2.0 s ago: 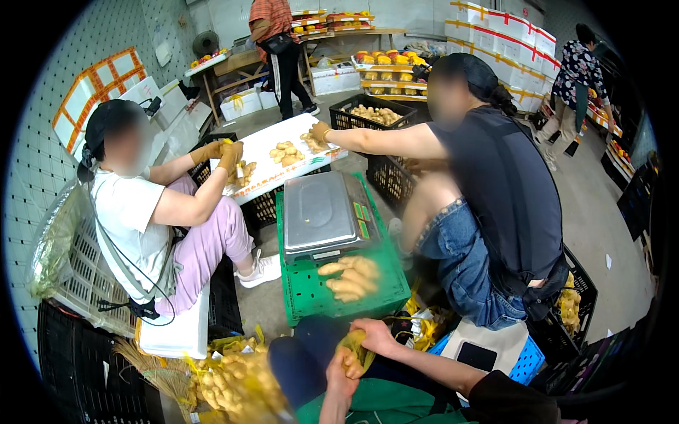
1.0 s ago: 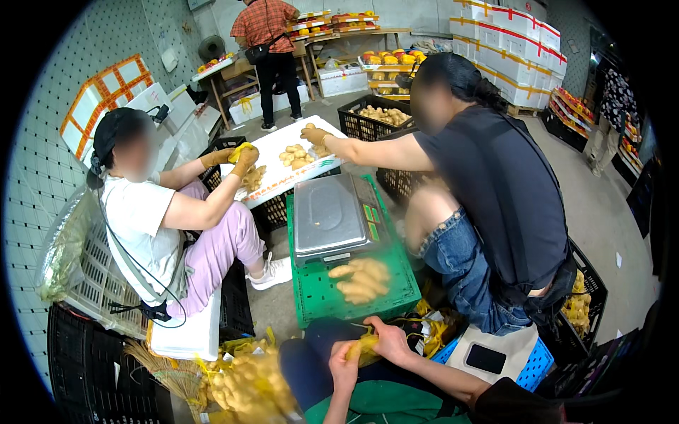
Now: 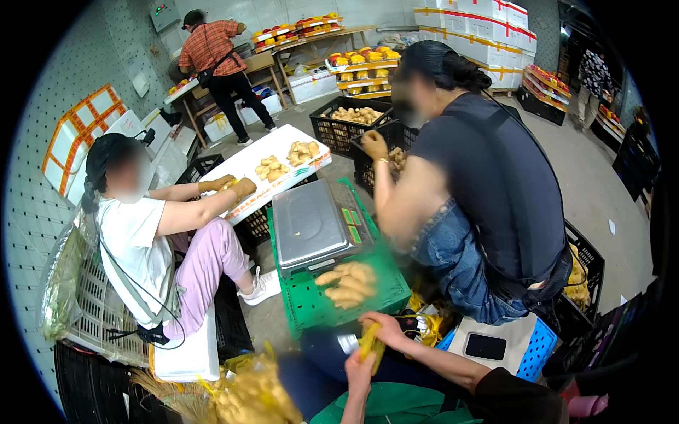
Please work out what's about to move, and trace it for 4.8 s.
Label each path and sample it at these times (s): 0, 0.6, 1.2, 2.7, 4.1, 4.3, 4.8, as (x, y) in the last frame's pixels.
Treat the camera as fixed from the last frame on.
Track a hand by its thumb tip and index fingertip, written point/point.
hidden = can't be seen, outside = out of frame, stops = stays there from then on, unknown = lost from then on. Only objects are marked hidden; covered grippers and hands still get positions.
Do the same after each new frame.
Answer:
yellow mesh bag: (370, 343) (373, 351) (352, 325) (319, 376) (319, 378) (319, 378) (298, 381)
knobby ginger piece: (344, 295) (344, 295) (345, 292) (325, 384) hidden hidden hidden
branched ginger piece: (347, 304) (347, 304) (347, 304) (347, 304) (332, 299) (329, 300) (302, 392)
left hand: (370, 353)/(369, 351) (358, 352)/(364, 347) (339, 319)/(345, 316) (310, 376)/(303, 367) (313, 375)/(308, 363) (310, 374)/(304, 363) (297, 380)/(293, 368)
right hand: (364, 324)/(361, 322) (372, 319)/(371, 320) (337, 302)/(345, 291) (332, 389)/(320, 375) (337, 311)/(346, 297) (330, 309)/(338, 301) (310, 395)/(298, 380)

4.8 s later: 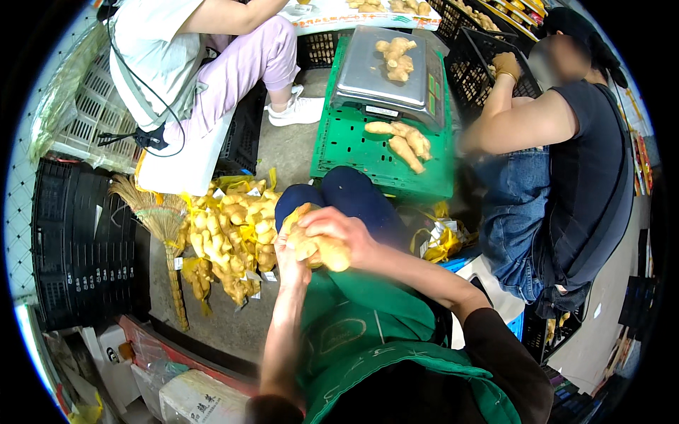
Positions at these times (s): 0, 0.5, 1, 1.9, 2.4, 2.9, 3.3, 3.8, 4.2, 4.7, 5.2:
yellow mesh bag: (300, 228) (314, 234) (347, 256) (364, 283) (351, 266) (353, 264) (359, 268) (362, 271) (370, 269) (366, 266) (347, 257)
branched ginger piece: (321, 250) (329, 256) (361, 283) (379, 302) (379, 263) (380, 276) hidden hidden hidden hidden hidden
thick tapered ginger piece: (405, 154) (405, 154) (405, 154) (405, 154) (405, 154) (405, 154) (405, 154) (405, 154) (405, 154) (397, 167) (372, 281)
left hand: (301, 226)/(302, 210) (310, 228)/(314, 217) (339, 275)/(340, 264) (371, 299)/(368, 284) (332, 268)/(335, 265) (367, 268)/(369, 262) (386, 286)/(387, 276) (347, 251)/(356, 248) (350, 252)/(360, 246) (350, 254)/(359, 248) (340, 258)/(347, 253)
right hand: (313, 252)/(311, 228) (337, 259)/(335, 239) (375, 273)/(356, 265) (387, 290)/(378, 287) (371, 268)/(369, 251) (368, 286)/(369, 266) (375, 289)/(377, 271) (371, 281)/(375, 252) (401, 186)/(406, 176) (400, 167)/(402, 163) (367, 295)/(360, 261)

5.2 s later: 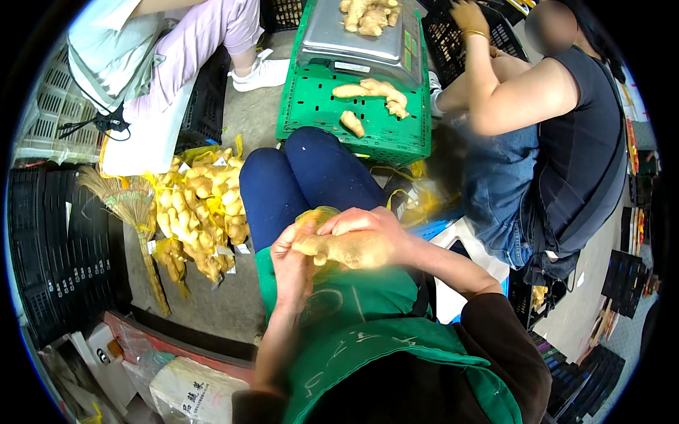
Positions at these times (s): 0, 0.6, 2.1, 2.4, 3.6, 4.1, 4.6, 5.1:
yellow mesh bag: (316, 225) (322, 239) (316, 259) (315, 246) (335, 249) (317, 239) (318, 245) (326, 253)
thick tapered ginger piece: (345, 249) (349, 265) hidden hidden hidden hidden hidden hidden
small ginger piece: (352, 124) (352, 124) (352, 124) (352, 124) (356, 116) (354, 250) (340, 263) hidden
left hand: (308, 226)/(316, 219) (318, 246)/(324, 236) (351, 280)/(342, 270) (347, 279)/(347, 274) (325, 231)/(332, 234) (320, 239)/(323, 235) (319, 256)/(322, 255) (341, 291)/(341, 276)
right hand: (342, 265)/(330, 228) (357, 249)/(338, 242) (353, 282)/(347, 261) (348, 277)/(340, 248) (353, 121)/(365, 106) (349, 253)/(351, 216) (346, 267)/(345, 254) (360, 273)/(340, 252)

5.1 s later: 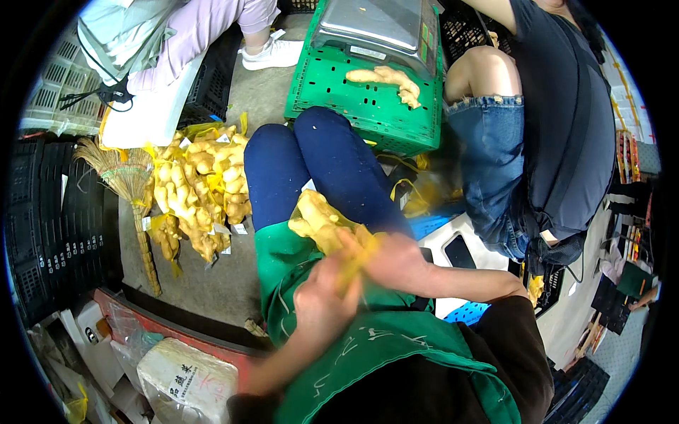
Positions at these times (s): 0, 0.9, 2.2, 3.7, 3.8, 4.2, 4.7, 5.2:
yellow mesh bag: (330, 233) (326, 237) (342, 220) (328, 214) (328, 213) (341, 228) (335, 223) (333, 225)
long curved ginger piece: (387, 77) (387, 77) (387, 77) (352, 282) (352, 281) (365, 292) (352, 261) (343, 275)
left hand: (344, 273)/(345, 258) (349, 273)/(348, 264) (345, 234)/(352, 244) (327, 217)/(328, 208) (327, 218)/(328, 209) (358, 266)/(363, 244) (371, 270)/(338, 229) (357, 274)/(338, 249)
right hand: (363, 258)/(345, 233) (362, 264)/(353, 251) (402, 97)/(414, 82) (356, 237)/(331, 232) (354, 238)/(332, 233) (379, 230)/(372, 220) (371, 214)/(360, 214) (363, 238)/(362, 228)

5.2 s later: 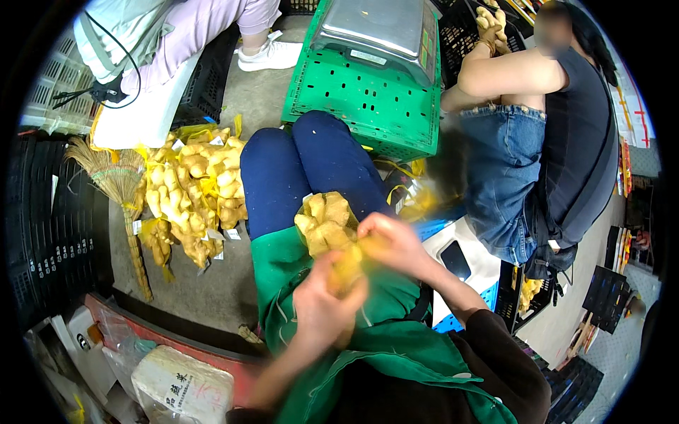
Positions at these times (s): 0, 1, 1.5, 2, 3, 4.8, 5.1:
yellow mesh bag: (334, 233) (337, 240) (330, 240) (331, 257) (321, 235) (342, 256) (346, 253)
long curved ginger piece: (348, 286) (370, 293) (351, 284) (341, 287) hidden hidden hidden
left hand: (360, 283)/(340, 259) (347, 285)/(351, 270) (337, 281)/(337, 271) (348, 314)/(325, 297) (312, 279)/(312, 264) (365, 282)/(377, 274) (368, 279)/(376, 260)
right hand: (364, 247)/(363, 237) (359, 279)/(353, 258) (346, 260)/(347, 252) (358, 264)/(359, 267) (319, 284)/(312, 262) (336, 281)/(342, 268) (347, 286)/(351, 272)

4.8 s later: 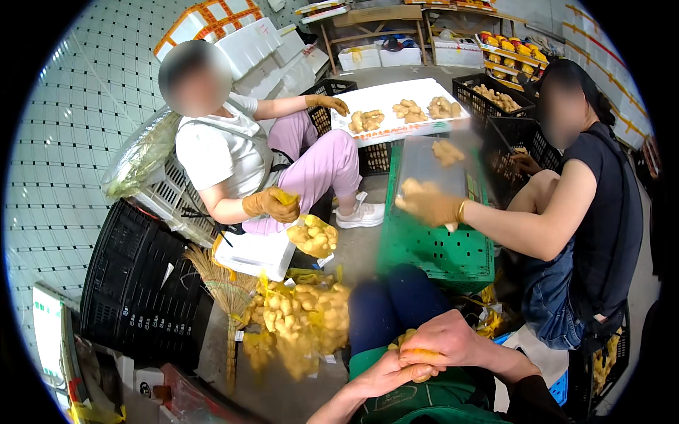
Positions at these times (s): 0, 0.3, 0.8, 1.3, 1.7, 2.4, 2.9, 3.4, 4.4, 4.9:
yellow mesh bag: (412, 351) (413, 348) (412, 352) (407, 355) (427, 355) (414, 373) (397, 351) (399, 355) (410, 351) (397, 343)
left hand: (427, 370)/(437, 367) (429, 367)/(435, 357) (420, 373)/(425, 366) (438, 364)/(446, 352) (430, 363)/(436, 351) (420, 378)/(422, 370) (409, 361)/(405, 345) (422, 373)/(422, 359) (405, 322)/(408, 318) (378, 325)/(386, 310)
right hand: (406, 360)/(409, 352) (411, 359)/(414, 353) (410, 358)/(402, 340) (409, 357)/(394, 345) (419, 375)/(417, 349) (413, 376)/(415, 365) (399, 357)/(391, 349) (410, 357)/(406, 355) (419, 318)/(420, 315) (389, 342)/(392, 339)

